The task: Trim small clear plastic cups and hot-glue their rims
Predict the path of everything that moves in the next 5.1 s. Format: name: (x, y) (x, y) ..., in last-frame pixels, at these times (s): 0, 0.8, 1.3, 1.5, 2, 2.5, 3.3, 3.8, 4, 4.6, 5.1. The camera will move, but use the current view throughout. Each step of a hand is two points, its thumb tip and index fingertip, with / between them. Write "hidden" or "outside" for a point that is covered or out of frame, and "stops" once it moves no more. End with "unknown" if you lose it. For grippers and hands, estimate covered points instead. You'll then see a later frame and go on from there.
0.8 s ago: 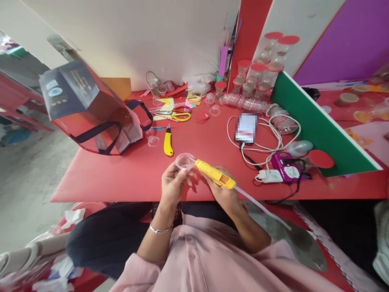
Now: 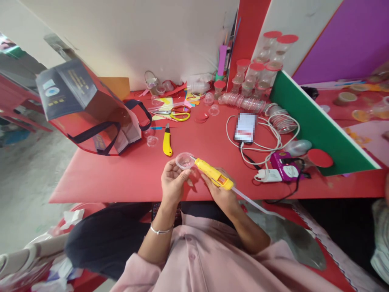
small clear plastic cup: (185, 161) (187, 163) (188, 163) (189, 164) (185, 162) (187, 167) stops
left hand: (191, 170)/(182, 161) (189, 171)/(185, 160) (187, 166)/(188, 167) (189, 165)/(192, 167) (187, 170)/(182, 159) (186, 173)/(184, 160) (184, 176)/(189, 165) (183, 175)/(186, 163) stops
right hand: (203, 176)/(204, 175) (205, 174)/(207, 175) (206, 177)/(205, 176) (207, 175)/(207, 175) (204, 178)/(205, 178) (207, 177)/(209, 175) (207, 178)/(210, 175) (207, 179)/(210, 181) (206, 180)/(207, 180) stops

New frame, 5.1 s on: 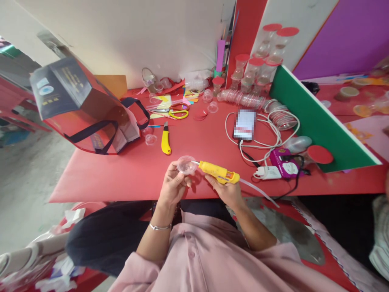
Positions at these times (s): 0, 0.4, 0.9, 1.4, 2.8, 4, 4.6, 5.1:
small clear plastic cup: (187, 165) (184, 160) (184, 159) (202, 154) (180, 122) (182, 145) (188, 149) (190, 146)
yellow hot glue gun: (219, 172) (220, 169) (222, 159) (223, 157) (227, 158) (207, 143) (206, 143) (211, 143)
left hand: (184, 173)/(183, 163) (184, 167)/(180, 159) (181, 166)/(174, 161) (196, 166)/(193, 156) (181, 128)/(181, 106) (167, 127)/(173, 120) (169, 138)/(178, 123) (160, 138)/(161, 134)
right hand: (205, 177)/(207, 176) (208, 172)/(209, 176) (215, 165)/(214, 165) (216, 162)/(217, 164) (219, 164)/(217, 163) (190, 148)/(197, 142) (188, 147)/(195, 142) (198, 145)/(203, 143)

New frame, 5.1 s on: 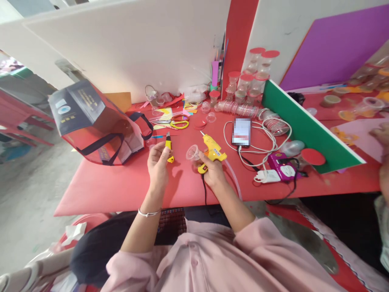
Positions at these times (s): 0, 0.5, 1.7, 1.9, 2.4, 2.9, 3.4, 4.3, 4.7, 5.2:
small clear plastic cup: (193, 154) (193, 153) (150, 161) (147, 162) stops
yellow hot glue gun: (213, 150) (210, 151) (203, 153) (200, 156) (195, 153) (202, 156) (208, 156) stops
left hand: (166, 148)/(166, 144) (198, 163)/(191, 152) unknown
right hand: (200, 153)/(205, 151) (200, 153)/(200, 152) (194, 157)/(197, 155) (192, 159)/(195, 157) (194, 154)/(195, 153) (207, 156)/(211, 159) (175, 169)/(185, 139) (215, 174)/(221, 168) (227, 174)/(222, 167) (268, 186)/(263, 196)

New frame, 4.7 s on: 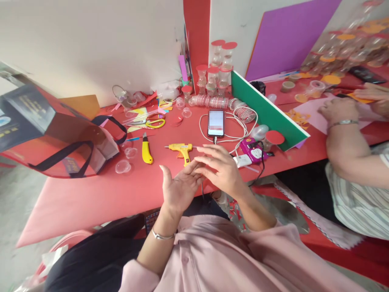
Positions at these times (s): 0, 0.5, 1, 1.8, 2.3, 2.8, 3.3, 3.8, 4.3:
left hand: (161, 163)/(199, 159) (184, 168)/(226, 169) (158, 165)/(190, 152) (159, 165)/(190, 153) (175, 165)/(200, 160) (176, 165)/(202, 164) (174, 166)/(200, 167) (200, 177)/(203, 190) (246, 224)/(229, 223)
right hand: (199, 165)/(193, 159) (232, 169)/(230, 179) (204, 165)/(201, 155) (206, 166)/(204, 156) (186, 175)/(182, 164) (186, 174)/(180, 162) (190, 173)/(183, 162) (202, 178)/(198, 162) (221, 166)/(221, 152)

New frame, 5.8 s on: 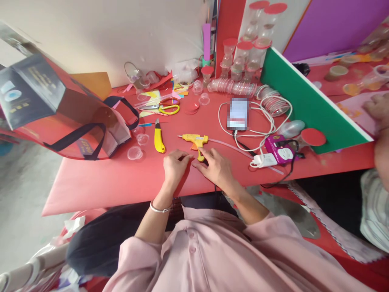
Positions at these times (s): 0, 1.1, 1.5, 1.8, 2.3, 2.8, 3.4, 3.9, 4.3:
left hand: (190, 155)/(190, 158) (201, 162)/(196, 153) (200, 162)/(197, 157) (200, 162)/(196, 159) (201, 163)/(189, 149) (210, 185)/(208, 181) (242, 219)/(227, 215) (182, 188)/(215, 171) (147, 155)/(122, 140)
right hand: (197, 162)/(199, 148) (204, 150)/(203, 141) (204, 151)/(203, 142) (204, 151)/(203, 142) (203, 151)/(203, 140) (213, 153)/(205, 141) (215, 158)/(209, 148) (194, 168)/(191, 137) (156, 159)/(152, 146)

